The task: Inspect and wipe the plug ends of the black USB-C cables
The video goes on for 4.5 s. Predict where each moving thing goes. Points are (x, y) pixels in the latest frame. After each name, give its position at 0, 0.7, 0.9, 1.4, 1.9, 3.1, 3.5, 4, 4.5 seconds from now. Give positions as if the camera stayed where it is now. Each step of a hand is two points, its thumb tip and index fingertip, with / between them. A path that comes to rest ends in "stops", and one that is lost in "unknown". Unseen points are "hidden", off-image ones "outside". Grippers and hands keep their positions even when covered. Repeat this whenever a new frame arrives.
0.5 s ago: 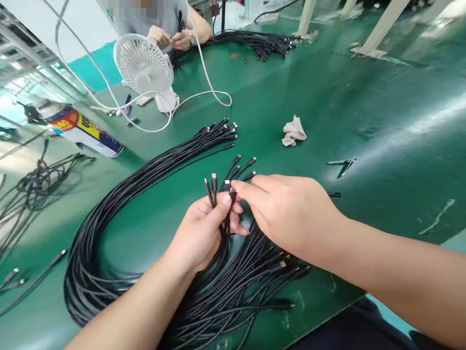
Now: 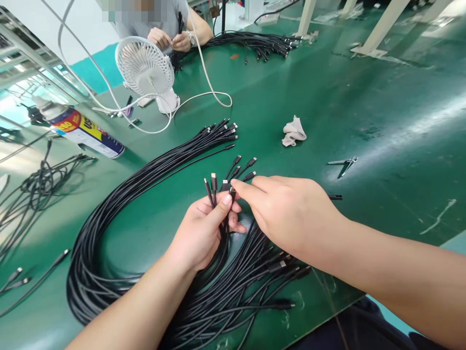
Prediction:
small bunch of black USB-C cables: (221, 202) (222, 202) (223, 203) (227, 205) (227, 205) (221, 205) (217, 205) (224, 207) (234, 203)
thin black hand tool: (287, 192) (289, 190) (264, 193) (259, 190) (260, 190) (260, 185) (259, 178) (266, 175) (260, 179)
left hand: (239, 194)/(240, 206) (239, 194)/(238, 211) (243, 197)/(240, 209) (248, 200)/(244, 212) (249, 200)/(243, 215) (232, 192)/(241, 197) (224, 198)/(234, 201) (249, 207)/(258, 209) (252, 201)/(256, 213)
right hand: (251, 195)/(235, 184) (253, 195)/(234, 184) (246, 190)/(236, 187) (247, 187)/(243, 196) (247, 188)/(243, 198) (240, 182)/(246, 197) (244, 177)/(248, 189) (240, 173)/(241, 182) (245, 181)/(253, 196)

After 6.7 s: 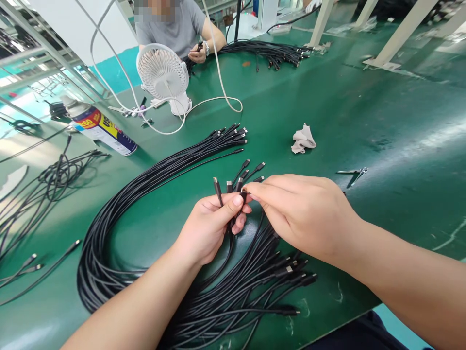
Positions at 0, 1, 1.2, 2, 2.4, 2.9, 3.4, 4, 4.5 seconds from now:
thin black hand tool: hidden hidden (293, 192) (298, 190) (300, 188) (271, 189) (271, 194) (284, 189) (274, 187)
left hand: (251, 196)/(251, 206) (251, 196)/(253, 204) (252, 196)/(252, 206) (250, 196)/(250, 205) (251, 195)/(253, 204) (251, 195)/(256, 205) (256, 201)/(257, 213) (255, 202)/(257, 215) (258, 206)/(258, 217)
right hand: (264, 194)/(247, 196) (270, 193)/(249, 189) (266, 193)/(248, 191) (269, 192)/(246, 185) (269, 193)/(245, 185) (259, 191)/(247, 189) (260, 192)/(250, 197) (262, 190)/(265, 202) (264, 185)/(267, 200)

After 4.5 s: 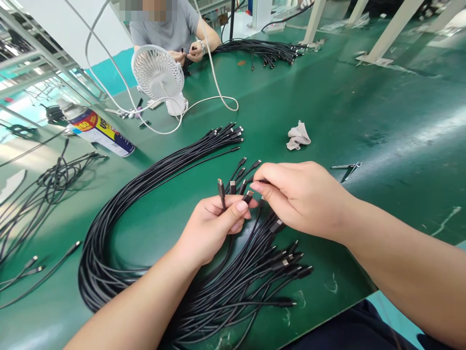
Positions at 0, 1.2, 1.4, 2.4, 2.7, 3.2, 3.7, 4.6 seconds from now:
small bunch of black USB-C cables: (234, 206) (236, 215) (235, 215) (232, 220) (232, 220) (233, 219) (233, 220) (222, 202)
thin black hand tool: (268, 183) (276, 189) (275, 190) (317, 219) (289, 201) (277, 207) (275, 208) (262, 185)
left hand: (252, 201)/(253, 213) (249, 225)/(262, 223) (246, 225)/(259, 225) (247, 236)/(256, 231) (249, 233)/(257, 228) (250, 232)/(254, 232) (251, 234)/(255, 228) (236, 190)/(239, 204)
right hand: (258, 181)/(262, 196) (247, 202)/(261, 208) (247, 205)/(262, 211) (311, 279)/(281, 233) (270, 254)/(252, 222) (249, 244)/(235, 225) (248, 242)/(235, 225) (263, 187)/(251, 192)

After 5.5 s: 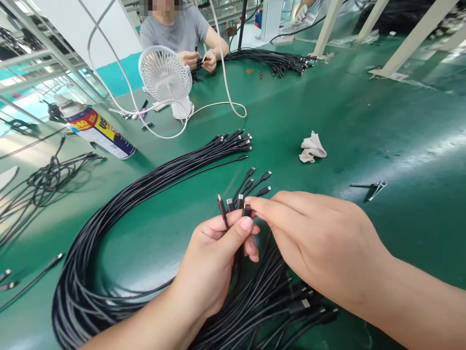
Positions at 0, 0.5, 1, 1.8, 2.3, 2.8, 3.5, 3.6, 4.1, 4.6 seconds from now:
thin black hand tool: hidden hidden (314, 213) (315, 212) (319, 214) (321, 214) (320, 213) (321, 213) (322, 214) (295, 205)
left hand: (254, 216)/(259, 232) (257, 217)/(257, 228) (259, 217)/(258, 229) (259, 216)/(257, 230) (263, 217)/(257, 228) (262, 216)/(256, 225) (264, 217)/(258, 228) (263, 217)/(259, 226) (260, 218)/(259, 238) (262, 223)/(261, 225)
right hand: (270, 213)/(249, 206) (269, 209)/(250, 203) (273, 209)/(251, 200) (273, 211)/(252, 203) (278, 215)/(252, 201) (278, 215)/(252, 201) (277, 215)/(253, 202) (279, 215)/(253, 201) (280, 216)/(251, 203) (275, 206)/(256, 207)

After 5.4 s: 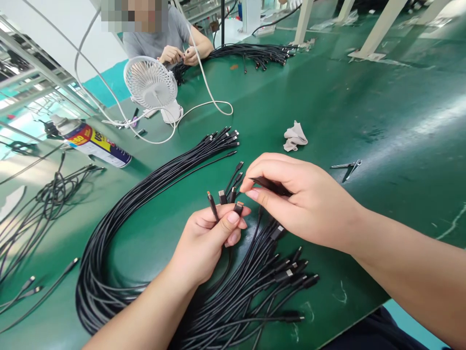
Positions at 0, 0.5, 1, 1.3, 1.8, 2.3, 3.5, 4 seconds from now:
thin black hand tool: (274, 186) (278, 183) (274, 178) (270, 186) (288, 176) (307, 166) (285, 192) (290, 192)
left hand: (246, 211)/(247, 214) (248, 212)/(247, 215) (247, 213)/(250, 216) (243, 209)/(249, 219) (240, 207)/(247, 216) (234, 207)/(241, 216) (236, 202)/(240, 226) (238, 202)/(237, 227)
right hand: (256, 184)/(247, 193) (254, 182)/(262, 201) (248, 181)/(258, 196) (236, 198)/(237, 204) (244, 195)/(250, 207) (279, 194)/(291, 193) (254, 198)/(239, 197) (255, 197)/(240, 196)

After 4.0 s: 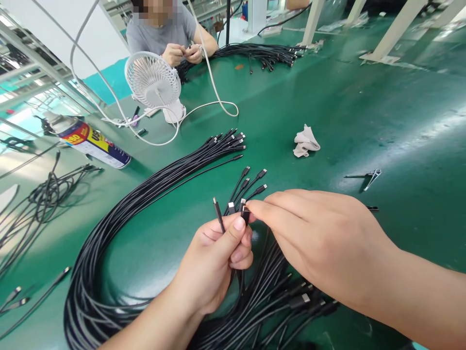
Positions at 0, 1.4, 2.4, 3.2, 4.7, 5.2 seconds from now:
thin black hand tool: (312, 208) (309, 210) (314, 209) (316, 209) (275, 208) (280, 202)
left hand: (249, 216)/(248, 245) (251, 215)/(250, 244) (253, 217)/(252, 245) (252, 216)/(251, 244) (257, 219)/(254, 247) (262, 221)/(265, 233)
right hand: (270, 211)/(250, 208) (272, 212)/(251, 210) (276, 213)/(249, 205) (276, 214)/(251, 207) (254, 213)/(251, 214) (259, 201)/(255, 215)

